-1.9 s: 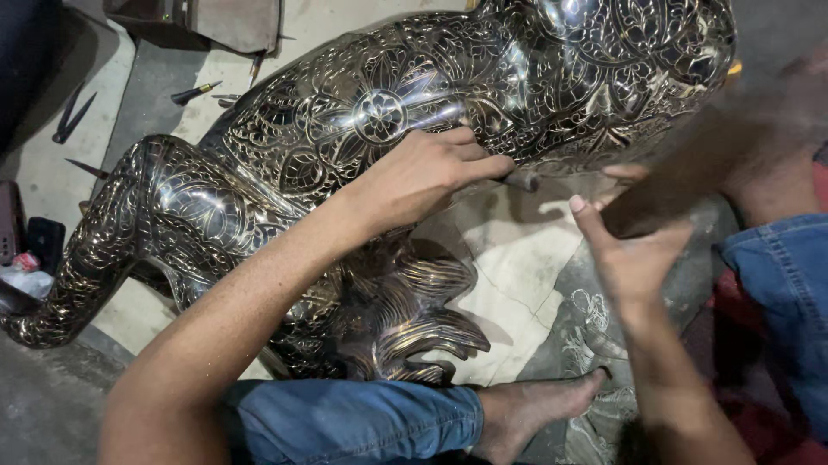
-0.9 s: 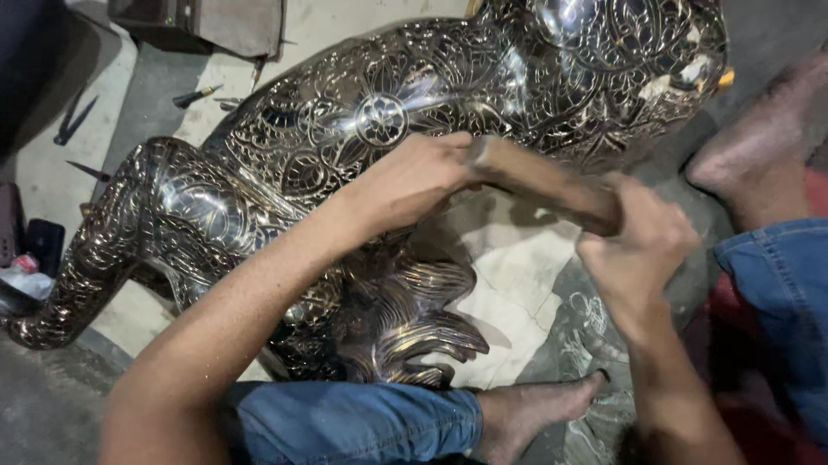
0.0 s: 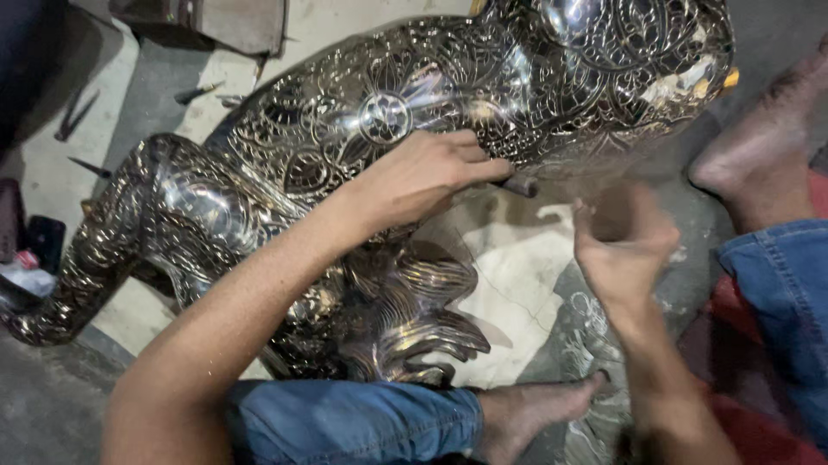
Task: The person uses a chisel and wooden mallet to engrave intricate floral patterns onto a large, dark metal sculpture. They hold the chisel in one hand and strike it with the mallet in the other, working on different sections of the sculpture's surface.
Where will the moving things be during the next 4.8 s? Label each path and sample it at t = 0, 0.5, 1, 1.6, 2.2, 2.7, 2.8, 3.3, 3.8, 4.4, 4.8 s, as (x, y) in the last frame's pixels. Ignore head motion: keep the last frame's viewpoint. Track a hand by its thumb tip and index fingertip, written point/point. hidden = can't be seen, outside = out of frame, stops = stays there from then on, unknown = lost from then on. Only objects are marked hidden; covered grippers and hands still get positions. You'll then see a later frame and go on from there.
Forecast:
wooden mallet stick: (608, 207) (545, 183) (619, 195) (545, 183) (703, 203) (547, 182) (621, 175) (577, 169) (655, 162) (648, 163) (612, 183)
small metal chisel: (516, 185) (517, 185) (517, 186) (515, 186) (513, 185) (515, 185) (515, 185) (518, 164) (523, 169) (528, 175) (526, 178)
left hand: (477, 186)/(506, 165) (480, 183)/(494, 176) (472, 186)/(509, 168) (473, 184)/(494, 172) (473, 189)/(505, 167) (471, 182)/(507, 169) (470, 190)/(503, 168) (483, 179)/(512, 152) (485, 186)/(519, 153) (498, 188)/(524, 158) (484, 190)/(517, 161)
right hand: (586, 205)/(612, 185) (584, 219)/(599, 186) (585, 199)/(612, 175) (588, 198)/(619, 171) (589, 205)/(616, 174) (577, 214)/(591, 180) (573, 212)/(596, 185) (572, 205)/(591, 183) (575, 201)/(601, 188) (581, 194)/(613, 177) (595, 198)/(622, 161)

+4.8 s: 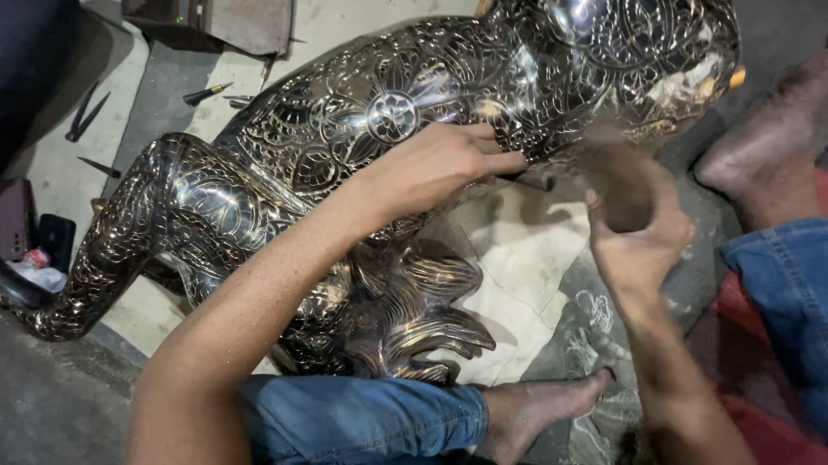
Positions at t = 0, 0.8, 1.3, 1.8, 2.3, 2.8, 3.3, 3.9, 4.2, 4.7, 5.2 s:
wooden mallet stick: (617, 183) (692, 207) (569, 182) (607, 187) (582, 177) (598, 213) (628, 205) (532, 139) (458, 192) (424, 234) (426, 233)
small metal chisel: (530, 178) (531, 177) (530, 177) (529, 177) (522, 167) (520, 176) (495, 116) (433, 172) hidden hidden hidden
left hand: (488, 191)/(522, 162) (494, 191)/(523, 160) (494, 188)/(530, 156) (492, 188)/(522, 163) (503, 176)/(521, 161) (481, 193)/(513, 165) (478, 148)/(492, 116) (458, 157)/(446, 131) (469, 174)/(435, 140) (426, 171)/(431, 126) (488, 166)/(437, 131)
right hand: (600, 199)/(627, 161) (594, 202)/(628, 173) (598, 197)/(629, 180) (585, 205)/(606, 171) (571, 195)/(597, 167) (535, 219)/(557, 214) (549, 214)/(567, 217) (547, 203)/(581, 138) (557, 219)/(525, 140) (529, 206)/(447, 186) (538, 217)/(461, 207)

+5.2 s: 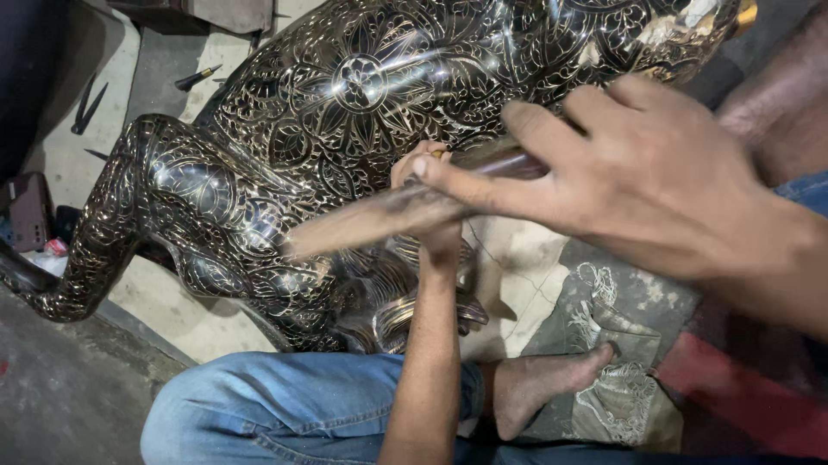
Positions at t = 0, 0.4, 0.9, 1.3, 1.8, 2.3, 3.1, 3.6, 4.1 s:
wooden mallet stick: (414, 207) (415, 208) (448, 178) (435, 184) (401, 215) (429, 197) (403, 210) (423, 192) (417, 126)
left hand: (478, 135)/(424, 101) (477, 125)/(431, 101) (449, 130)/(428, 106) (443, 122)/(415, 105) (460, 130)/(461, 123) (436, 125)/(450, 120) (425, 167)/(447, 119) (445, 137)/(422, 124) (412, 136)/(386, 128)
right hand: (530, 185)/(448, 178) (548, 176)/(465, 154) (546, 144)/(460, 129) (522, 152)/(448, 132) (519, 146)/(440, 133) (509, 154)/(438, 138) (498, 152)/(434, 136) (517, 136)/(454, 108) (540, 151)/(501, 87)

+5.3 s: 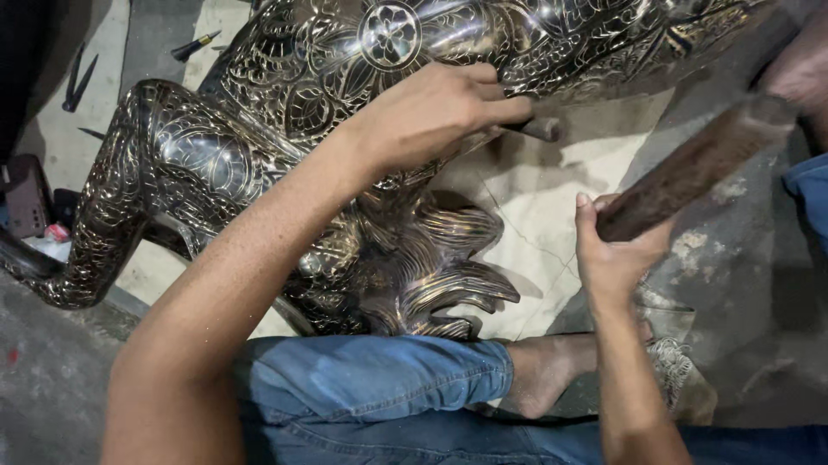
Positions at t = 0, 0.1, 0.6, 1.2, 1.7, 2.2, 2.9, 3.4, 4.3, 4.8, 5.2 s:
wooden mallet stick: (692, 171) (610, 147) (740, 171) (651, 181) (624, 129) (744, 160) (568, 128) (634, 151) (578, 136) (603, 131) (686, 115)
small metal chisel: (533, 127) (536, 129) (538, 134) (536, 141) (542, 141) (541, 140) (542, 139) (542, 138) (544, 135) (546, 133) (541, 127)
left hand: (488, 129)/(525, 104) (487, 129)/(523, 106) (488, 127)/(523, 111) (494, 135)/(522, 118) (493, 132)/(522, 121) (494, 137)/(525, 123) (500, 128)/(535, 125) (493, 132)/(524, 113) (504, 131)/(528, 120) (493, 129)/(529, 111) (488, 137)/(536, 105)
right hand: (588, 196)/(635, 195) (592, 197)/(636, 193) (610, 176)/(639, 168) (608, 161)/(645, 150) (604, 171)/(625, 153) (606, 163)/(633, 141) (612, 144)/(631, 150) (597, 156)/(631, 125) (617, 157)/(651, 125) (609, 166)/(642, 132) (596, 170)/(632, 144)

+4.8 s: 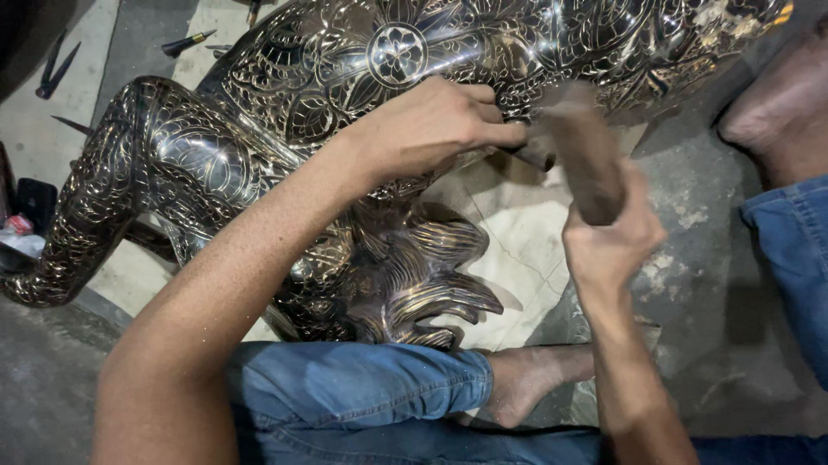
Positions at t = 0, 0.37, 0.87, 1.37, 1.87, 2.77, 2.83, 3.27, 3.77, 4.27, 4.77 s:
wooden mallet stick: (582, 155) (656, 145) (633, 197) (625, 167) (611, 199) (567, 162) (653, 185) (584, 119) (487, 125) (481, 144) (499, 167)
small metal chisel: (530, 154) (526, 148) (518, 161) (517, 155) (517, 156) (511, 157) (509, 157) (447, 108) (434, 148) (442, 115) (452, 72)
left hand: (481, 146)/(516, 132) (476, 154)/(522, 126) (484, 149)/(513, 131) (481, 154)/(503, 134) (473, 148)/(510, 128) (483, 153)/(511, 130) (480, 154)/(511, 131) (453, 125)/(464, 89) (445, 136)/(458, 120) (450, 152)/(464, 135) (452, 157)/(465, 126)
right hand: (586, 188)/(618, 159) (574, 191)/(608, 168) (591, 186)/(619, 169) (599, 192)/(618, 173) (586, 188)/(601, 178) (595, 191)/(611, 160) (596, 191)/(619, 164) (556, 186)/(588, 169) (582, 181)/(590, 101) (560, 175)/(558, 124) (584, 164)/(591, 111)

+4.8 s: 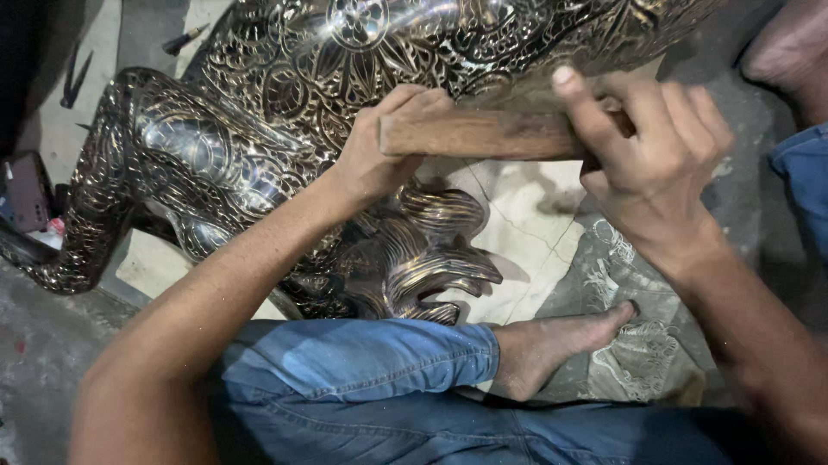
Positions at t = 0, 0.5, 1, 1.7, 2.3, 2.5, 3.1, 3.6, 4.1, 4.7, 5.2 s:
wooden mallet stick: (498, 134) (667, 102) (632, 136) (673, 124) (565, 70) (461, 66) (458, 39) (429, 66) (269, 104) (199, 195) (261, 197)
small metal chisel: (437, 36) outside outside (356, 9) (258, 94) (237, 121) (349, 120) (324, 169) (353, 173) (347, 191) hidden
left hand: (451, 129)/(461, 95) (462, 18)/outside (440, 1)/outside (376, 26)/(360, 5) (281, 107)/(239, 65) (278, 147)/(247, 117) (365, 163)/(340, 108) (351, 195)/(328, 162) (369, 195)/(348, 170) (359, 206)/(353, 201) (355, 210)/(352, 201)
right hand: (590, 123)/(590, 62) (570, 125)/(604, 113) (553, 146)/(601, 132) (586, 138)/(631, 127) (492, 156)/(528, 131) (425, 158)/(452, 126) (420, 135)/(453, 94) (404, 149)/(426, 97) (398, 106)/(305, 41) (303, 140)/(172, 145) (395, 134)/(278, 125)

